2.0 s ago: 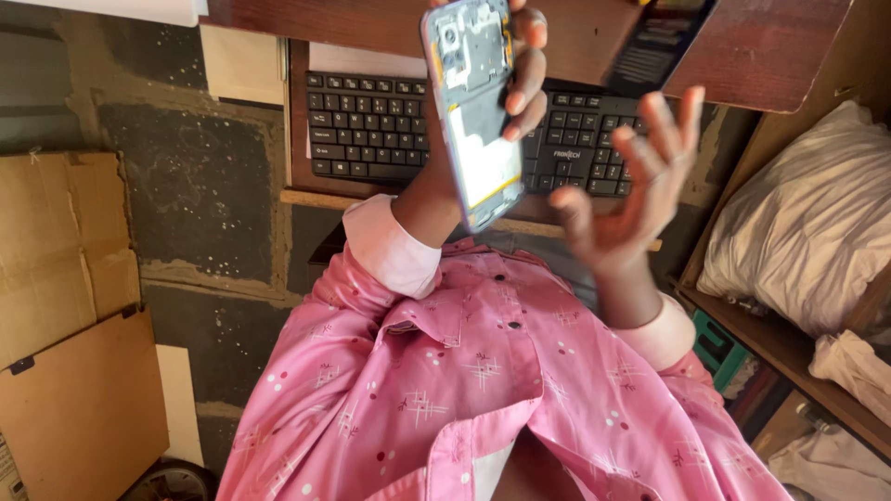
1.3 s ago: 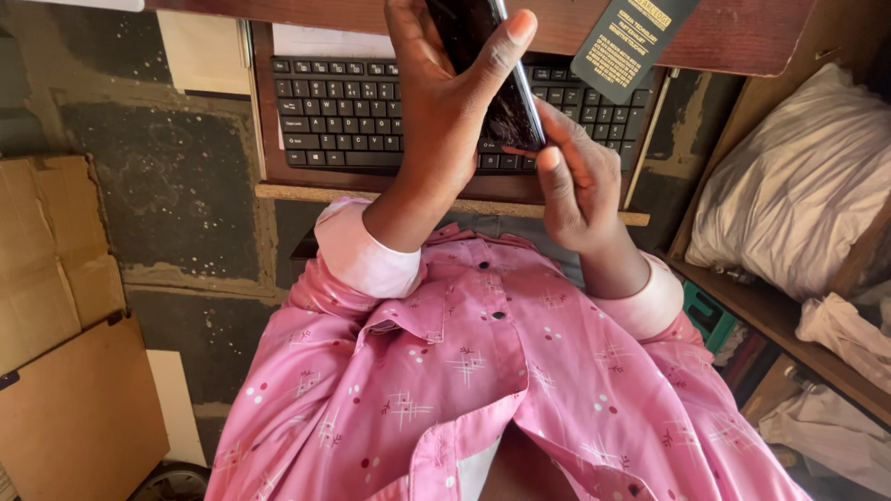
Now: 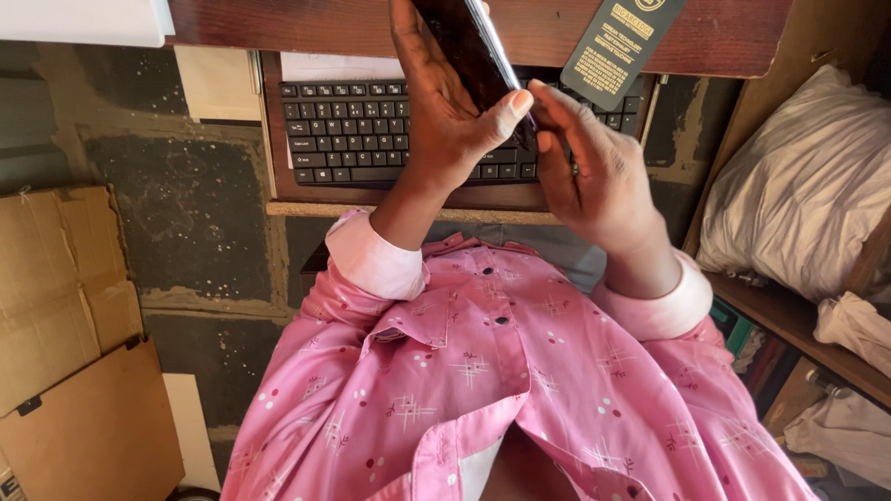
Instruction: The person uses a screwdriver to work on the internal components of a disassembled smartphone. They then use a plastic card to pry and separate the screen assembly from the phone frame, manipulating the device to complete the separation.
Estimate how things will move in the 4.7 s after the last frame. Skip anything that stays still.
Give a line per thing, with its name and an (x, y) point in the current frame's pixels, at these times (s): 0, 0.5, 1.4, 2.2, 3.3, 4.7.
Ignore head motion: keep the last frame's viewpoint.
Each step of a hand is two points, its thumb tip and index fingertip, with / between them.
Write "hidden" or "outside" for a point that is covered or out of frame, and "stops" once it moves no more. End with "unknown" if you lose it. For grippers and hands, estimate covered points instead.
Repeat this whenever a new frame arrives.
smartphone body with exposed battery: (476, 58) (480, 50) (465, 61) (458, 59) (440, 58) (470, 88)
purple plastic phone frame: (497, 58) (501, 51) (467, 61) (461, 59) (449, 54) (470, 89)
left hand: (522, 99)/outside (530, 117)/(407, 0) (476, 80)/outside (451, 67)/(421, 4) (456, 81)/(409, 11) (456, 122)/(519, 8)
right hand: (547, 136)/(540, 87) (545, 135)/(539, 80) (538, 142)/(536, 87) (536, 125)/(547, 73) (537, 113)/(536, 88) (550, 135)/(565, 124)

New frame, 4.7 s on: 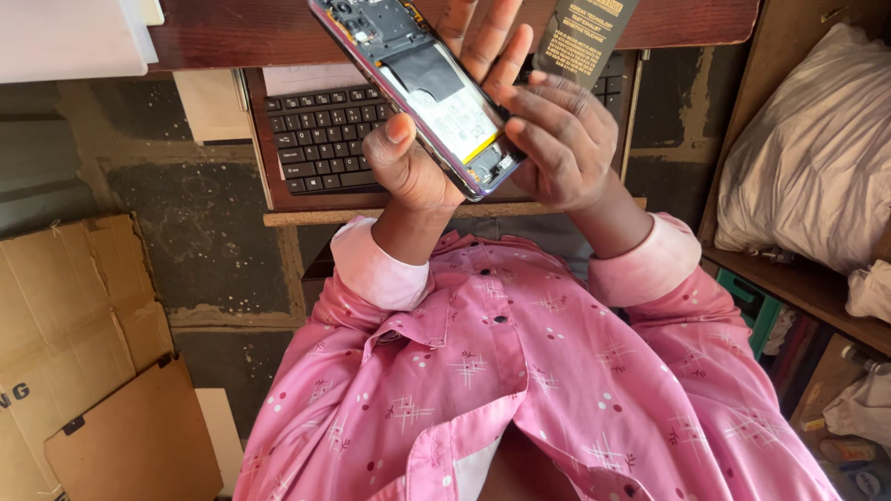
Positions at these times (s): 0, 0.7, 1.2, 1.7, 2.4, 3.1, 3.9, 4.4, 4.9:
smartphone body with exposed battery: (420, 90) (463, 96) (486, 120) (496, 125) (470, 100) (459, 102) (417, 81) (321, 92) (347, 85)
purple plastic phone frame: (420, 92) (463, 99) (486, 122) (497, 126) (473, 101) (454, 100) (630, 6) (436, 21) (435, 36)
small phone speaker cover: (487, 166) (484, 178) (508, 200) (522, 199) (490, 185) (470, 190) (418, 168) (355, 174) (370, 150)
left hand: (406, 125)/(459, 8) (412, 110)/(493, 43) (432, 131)/(486, 35) (447, 138)/(477, 25) (428, 117)/(495, 48) (416, 115)/(479, 26) (355, 86)/(435, 16) (270, 107)/(322, 31) (281, 81)/(326, 55)
right hand: (510, 128)/(519, 117) (508, 153)/(527, 142) (532, 115)/(540, 111) (521, 107)/(529, 95) (520, 108)/(505, 103) (492, 197)/(489, 176) (695, 74)/(698, 36) (521, 5)/outside (492, 97)/(508, 80)

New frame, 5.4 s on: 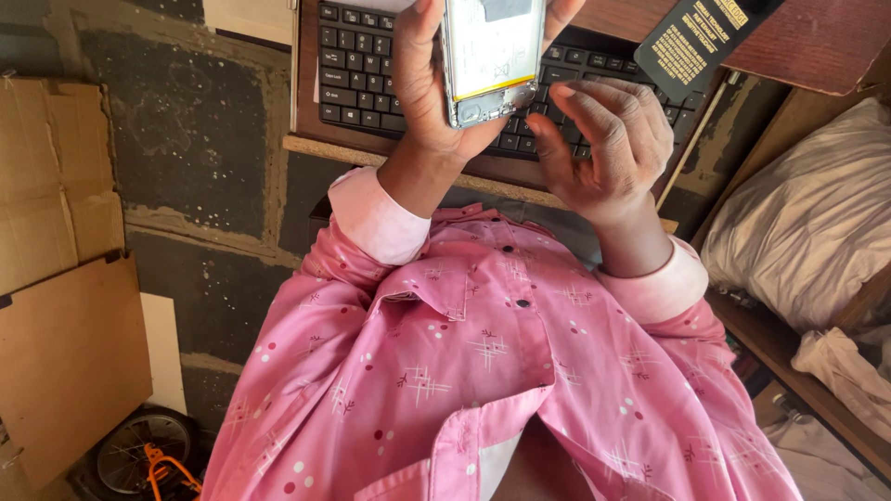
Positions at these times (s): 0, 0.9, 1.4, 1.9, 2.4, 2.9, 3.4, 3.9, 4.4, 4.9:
small phone speaker cover: (494, 104) (514, 92) (518, 94) (688, 23) (664, 25) (652, 35) (653, 36) (635, 41) (621, 49) (616, 46)
left hand: outside outside outside outside outside outside outside (438, 13)/(492, 7) (437, 11)/(493, 4) (424, 0)/(493, 4)
right hand: (525, 108)/(563, 86) (551, 86)/(550, 62) (560, 99)/(563, 69) (695, 21)/(685, 28) (687, 26)/(672, 32) (670, 49)/(661, 46) (668, 52)/(659, 42) (639, 70)/(631, 57) (626, 76)/(619, 61) (623, 74)/(615, 59)

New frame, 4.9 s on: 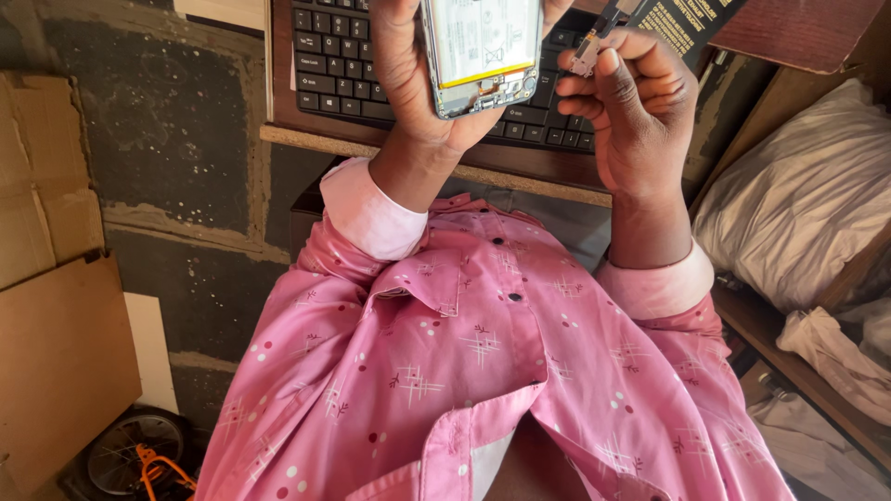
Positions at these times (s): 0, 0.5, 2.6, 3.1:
smartphone body with exposed battery: (482, 32) (483, 27) outside (503, 2)
small phone speaker cover: (603, 28) (609, 22) hidden outside
left hand: outside outside outside (431, 20)/outside

